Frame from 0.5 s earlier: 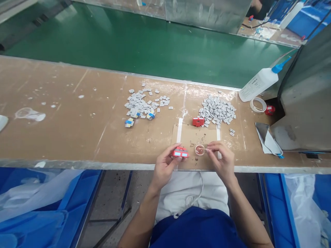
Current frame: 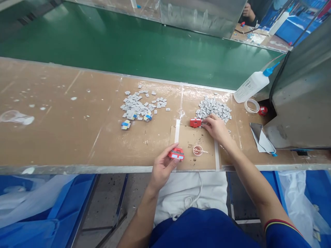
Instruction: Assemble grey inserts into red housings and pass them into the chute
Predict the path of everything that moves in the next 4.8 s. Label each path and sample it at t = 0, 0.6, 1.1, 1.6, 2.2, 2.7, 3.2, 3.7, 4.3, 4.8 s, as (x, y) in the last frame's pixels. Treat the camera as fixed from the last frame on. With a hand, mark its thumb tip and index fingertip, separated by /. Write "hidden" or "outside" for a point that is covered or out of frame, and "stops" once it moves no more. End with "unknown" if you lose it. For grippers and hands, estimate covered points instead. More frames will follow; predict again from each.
red plastic housing: (176, 154) (177, 155) (183, 163) (193, 168) (192, 167) (190, 166) (188, 167) (191, 175) (188, 179) (189, 195)
small grey insert: hidden hidden (215, 145) (199, 169) (197, 167) (195, 169) (193, 171) hidden hidden hidden
left hand: (179, 158)/(178, 144) (180, 160)/(177, 144) (186, 169)/(185, 155) (197, 177)/(196, 159) (196, 172)/(196, 157) (193, 171)/(193, 156) (189, 171)/(190, 158) (192, 181)/(197, 166) (189, 186)/(194, 170) (188, 200)/(196, 186)
right hand: (204, 124)/(202, 124) (222, 142)/(216, 143) (217, 148)/(215, 149) (202, 169)/(200, 172) (204, 168)/(195, 167) (200, 169)/(193, 165) (197, 173)/(190, 172) (200, 178)/(194, 178) (197, 183)/(192, 183) (198, 199)/(196, 205)

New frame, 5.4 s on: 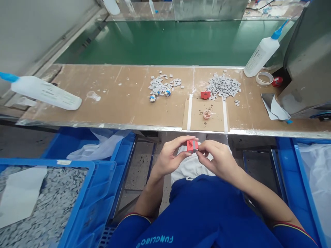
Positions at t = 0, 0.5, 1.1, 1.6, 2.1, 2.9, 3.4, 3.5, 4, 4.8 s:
red plastic housing: (192, 145) (186, 141) (190, 117) (196, 118) (194, 120) (206, 118) (203, 115) (204, 115) (205, 117) (206, 116)
left hand: (193, 153)/(195, 138) (186, 148)/(188, 133) (190, 123)/(192, 111) (195, 123)/(199, 112) (193, 126)/(196, 114) (196, 124)/(201, 118) (198, 121)/(201, 121) (198, 122)/(201, 121) (201, 122)/(204, 123) (204, 120)/(205, 122)
right hand: (199, 151)/(199, 156) (193, 145)/(192, 149) (197, 123)/(194, 119) (202, 123)/(199, 122) (201, 125)/(198, 121) (205, 126)/(204, 111) (204, 122)/(202, 106) (205, 122)/(202, 106) (206, 123)/(205, 107) (206, 117)/(203, 110)

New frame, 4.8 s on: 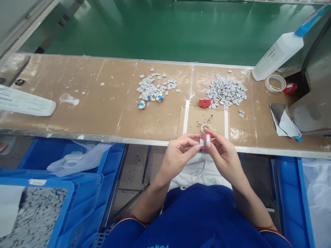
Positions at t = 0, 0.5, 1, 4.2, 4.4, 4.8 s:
red plastic housing: (205, 141) (206, 139) (207, 141) (308, 140) (315, 139) (281, 136)
left hand: (203, 146)/(203, 148) (201, 148)/(203, 151) (202, 149)/(204, 151) (183, 126)/(182, 124) unknown
right hand: (205, 143)/(202, 130) (207, 148)/(205, 129) (207, 147)/(205, 132) (275, 146)/(274, 149) (277, 146)/(278, 151) (247, 151)/(248, 151)

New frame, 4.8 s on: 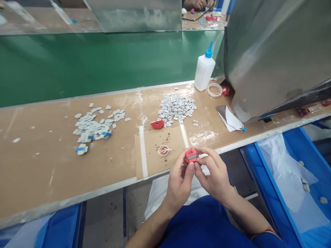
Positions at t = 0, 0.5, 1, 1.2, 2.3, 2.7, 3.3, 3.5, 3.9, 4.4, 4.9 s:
red plastic housing: (191, 156) (175, 180) (172, 182) (173, 180) (316, 116) (323, 116) outside outside outside hidden hidden
red plastic housing: (158, 124) (158, 124) (158, 124) (158, 124) (162, 120) (150, 113) (131, 113) (145, 133) (193, 175) (170, 183) (159, 169)
left hand: (192, 163)/(192, 147) (184, 167)/(189, 159) (184, 171)/(189, 170) (184, 172)/(189, 172) (168, 117)/(170, 112) (160, 111)/(152, 112) (131, 97)/(135, 112) (152, 117)/(153, 131) (184, 174)/(191, 159) (169, 192)/(167, 173) (161, 173)/(158, 163)
right hand: (198, 164)/(197, 165) (191, 173)/(192, 149) (191, 171)/(190, 157) (191, 171)/(189, 158) (293, 117)/(295, 119) unknown

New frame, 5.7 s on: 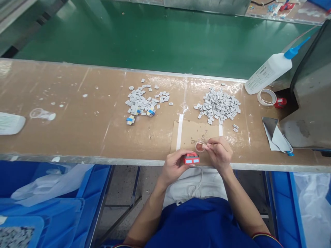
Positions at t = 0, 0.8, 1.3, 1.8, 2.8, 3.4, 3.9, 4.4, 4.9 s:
red plastic housing: (191, 158) (192, 160) (192, 160) (190, 159) (189, 162) (196, 167) stops
thin white applicator stick: (204, 144) (199, 157) (198, 156) (203, 147) (206, 144) stops
small grey insert: hidden hidden hidden hidden (219, 133) (208, 168) (202, 164) stops
left hand: (195, 165)/(193, 154) (195, 163)/(194, 154) (195, 164)/(194, 155) (193, 163)/(193, 152) (192, 167)/(192, 154) (198, 173)/(198, 158) (200, 172)/(200, 157) (198, 167)/(199, 155) (199, 167)/(201, 158)
right hand: (204, 145)/(207, 151) (203, 158)/(207, 162) (199, 157)/(201, 163) (205, 149)/(204, 146) (220, 133)/(218, 134) (210, 166)/(210, 168) (204, 163)/(203, 166) (203, 164)/(201, 167) (205, 167)/(199, 172)

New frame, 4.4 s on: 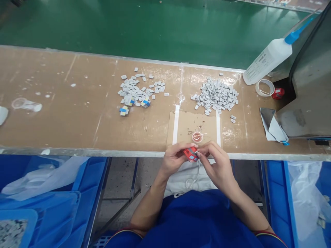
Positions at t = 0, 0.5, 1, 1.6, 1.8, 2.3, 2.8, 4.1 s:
red plastic housing: (191, 154) (191, 155) (190, 154) (190, 154) (189, 154) (189, 153) (190, 151) (189, 161)
left hand: (194, 157)/(195, 146) (195, 157)/(197, 148) (195, 166)/(193, 143) (191, 161)/(194, 150) (191, 160)/(194, 149) (191, 159)/(193, 147) (191, 159)/(193, 147) (191, 165)/(194, 154)
right hand: (199, 153)/(196, 157) (201, 157)/(195, 161) (198, 157)/(193, 155) (195, 160)/(194, 163) (195, 159)/(193, 161) (196, 157)/(191, 157) (196, 156)/(196, 163) (195, 165)/(196, 171)

